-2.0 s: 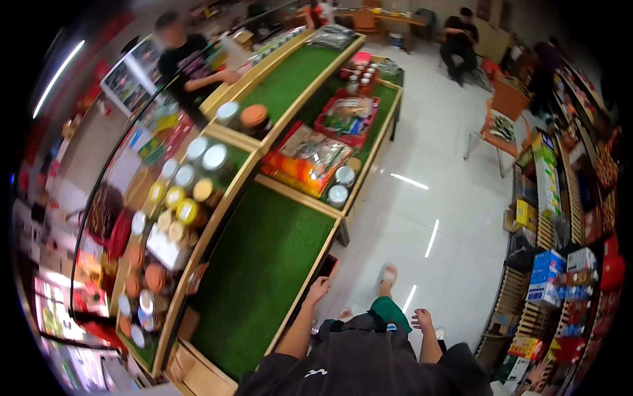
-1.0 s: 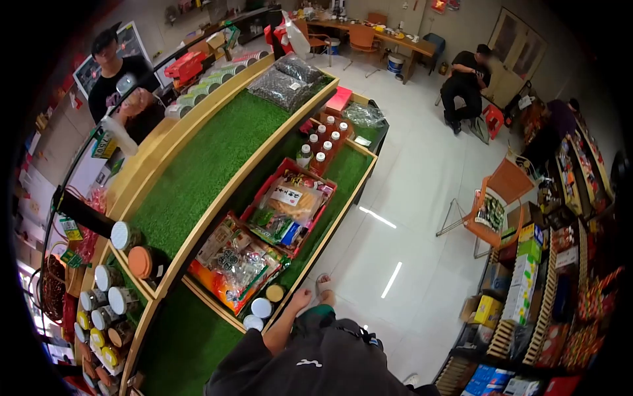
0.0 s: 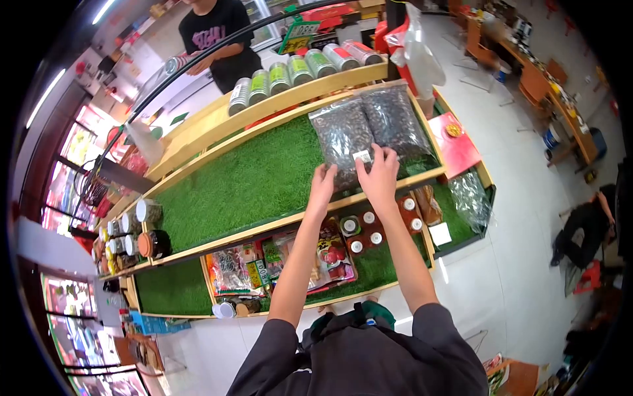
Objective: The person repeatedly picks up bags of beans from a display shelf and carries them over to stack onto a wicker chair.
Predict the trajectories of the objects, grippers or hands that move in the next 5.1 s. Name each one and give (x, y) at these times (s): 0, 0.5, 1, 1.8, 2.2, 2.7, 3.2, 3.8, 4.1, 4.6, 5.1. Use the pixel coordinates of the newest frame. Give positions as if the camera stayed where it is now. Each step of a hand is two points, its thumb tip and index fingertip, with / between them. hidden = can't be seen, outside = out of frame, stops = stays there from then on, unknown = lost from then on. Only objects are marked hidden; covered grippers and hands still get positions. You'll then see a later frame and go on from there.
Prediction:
clear bag of brown beans: (343, 137) (342, 147) (227, 262) outside outside (163, 389) (157, 390) (137, 370) (133, 357) (129, 354) (126, 351)
left hand: (334, 165)/(327, 163) (333, 158)/(340, 160) (213, 306)/(213, 274) outside outside (163, 394)/(165, 392) (156, 394)/(158, 392) (136, 373)/(137, 372) (131, 362)/(132, 360) (126, 356)/(129, 357) (127, 354)/(125, 357)
right hand: (362, 161)/(378, 146) (366, 161)/(367, 156) (246, 271)/(239, 268) outside outside/(172, 394) (158, 390)/(156, 385) (152, 388)/(153, 385) (134, 368)/(134, 365) (130, 356)/(132, 354) (128, 353)/(129, 349) (136, 352)/(138, 349)

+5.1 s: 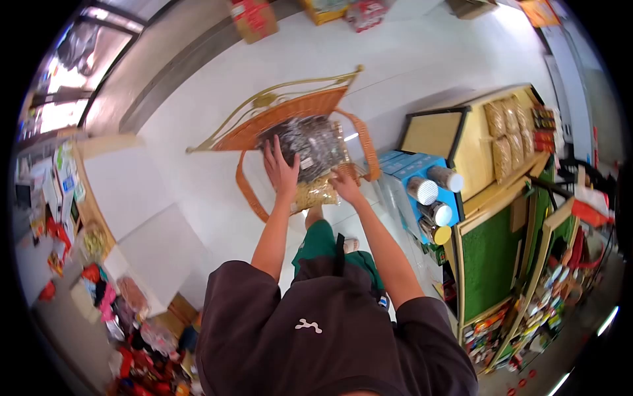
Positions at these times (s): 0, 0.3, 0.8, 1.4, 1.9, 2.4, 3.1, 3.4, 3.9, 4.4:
left hand: (298, 156)/(270, 141) (305, 155)/(293, 129) (417, 250)/(425, 247) (416, 306)/(416, 299) (445, 297)/(443, 296) (446, 349)/(444, 346) (484, 373)/(486, 372) (498, 366)/(501, 361) (501, 357)/(500, 352) (500, 368)/(503, 364)
right hand: (328, 181)/(330, 170) (375, 232)/(380, 225) (357, 309)/(353, 306) (367, 343)/(365, 336) (385, 349)/(381, 345) (399, 359)/(395, 356) (441, 372)/(440, 369) (451, 369)/(450, 366) (464, 368)/(464, 366) (478, 369)/(478, 366)

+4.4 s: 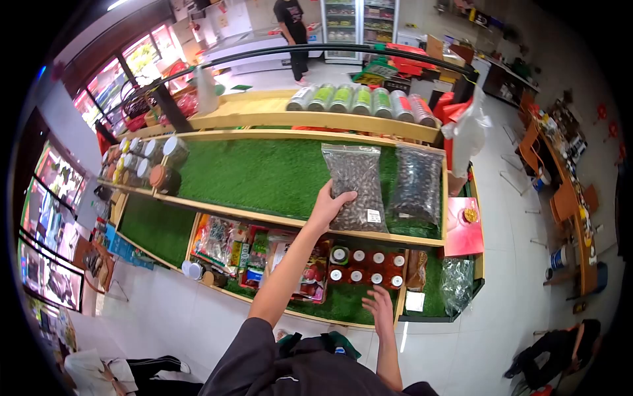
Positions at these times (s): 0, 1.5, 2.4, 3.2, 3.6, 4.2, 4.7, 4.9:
clear bag of brown beans: (355, 187) (120, 296) (89, 289) (80, 267) (84, 266) (94, 265) stops
left hand: (354, 194)/(349, 182) (126, 301)/(126, 301) (95, 293)/(97, 294) (83, 272)/(86, 273) (88, 274)/(90, 270) (98, 273)/(97, 268) stops
right hand: (378, 294)/(376, 288) (127, 291)/(129, 288) (94, 285)/(96, 284) (86, 266)/(90, 267) (89, 269)/(92, 269) (100, 276)/(103, 276) (106, 280)/(109, 278) (107, 296)/(111, 297)

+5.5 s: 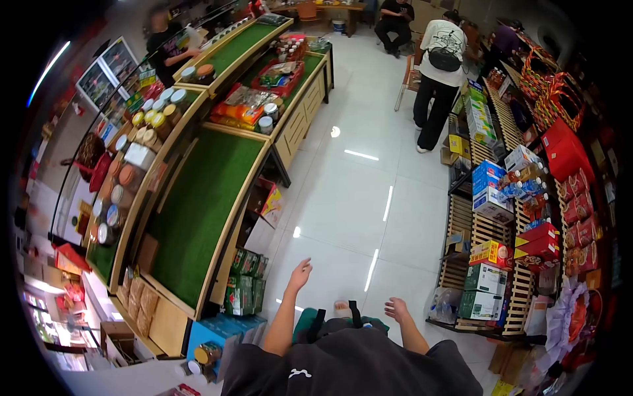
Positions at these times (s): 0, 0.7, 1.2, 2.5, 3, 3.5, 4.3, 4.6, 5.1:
clear bag of black beans: (272, 19) (272, 19) (272, 19) (272, 19) (271, 18) (274, 19) (323, 61) (310, 82) (290, 132)
left hand: (310, 267)/(309, 259) (263, 252)/(263, 259) (289, 153)/(289, 158) (283, 24)/(282, 25) (274, 15)/(269, 23) (281, 18)/(272, 27) (328, 54)/(327, 69) (315, 74)/(316, 89) (294, 126)/(298, 143)
right hand: (391, 297)/(389, 298) (358, 214)/(360, 216) (363, 176)/(364, 182) (302, 27)/(302, 29) (277, 19)/(278, 21) (285, 19)/(277, 21) (325, 56)/(316, 68) (311, 78)/(303, 92) (290, 125)/(285, 139)

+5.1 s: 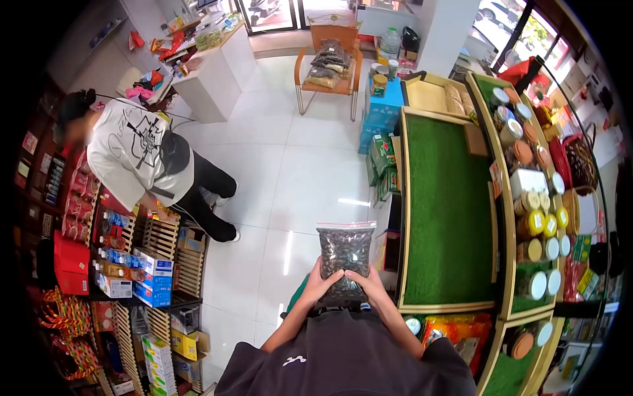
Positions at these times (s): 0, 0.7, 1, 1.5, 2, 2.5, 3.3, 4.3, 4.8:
clear bag of black beans: (344, 259) (307, 134) (305, 106) (328, 60) (329, 54) (331, 64) (327, 66) hidden hidden
left hand: (342, 271)/(333, 255) (305, 135)/(304, 137) (304, 107)/(302, 112) (326, 61)/(323, 65) (327, 52)/(328, 55) (323, 65)/(328, 63) (326, 69)/(328, 69) (344, 140)/(345, 145) (358, 222)/(358, 226)
right hand: (348, 273)/(353, 258) (309, 136)/(316, 138) (309, 104)/(313, 109) (330, 61)/(331, 68) (327, 59)/(326, 65) (321, 70)/(321, 73) (293, 126)/(296, 133) (259, 175)/(260, 178) (263, 213)/(263, 213)

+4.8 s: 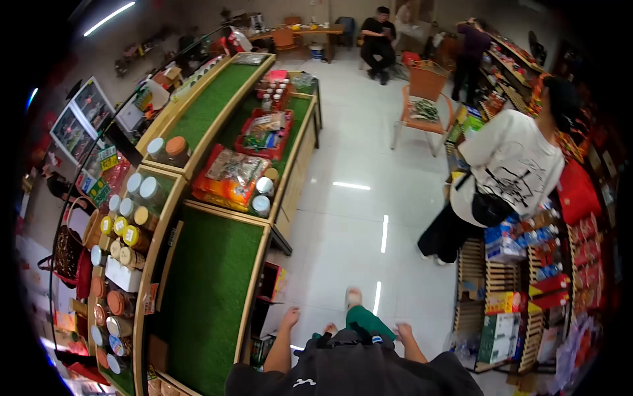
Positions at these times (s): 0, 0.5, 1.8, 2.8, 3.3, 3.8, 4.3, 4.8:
clear bag of striped seeds: (248, 59) (248, 59) (248, 59) (254, 57) (272, 78) (326, 127) (334, 180) (319, 238)
left hand: (297, 311)/(298, 309) (297, 250)/(297, 250) (261, 57)/(253, 60) (252, 53)/(247, 58) (287, 66)/(275, 76) (339, 111)/(336, 127) (349, 168)/(348, 181) (327, 229)/(333, 246)
right hand: (396, 323)/(396, 324) (382, 247)/(384, 251) (274, 51)/(271, 55) (261, 51)/(260, 54) (276, 70)/(271, 82) (325, 111)/(319, 125) (326, 170)/(328, 183) (310, 237)/(310, 248)

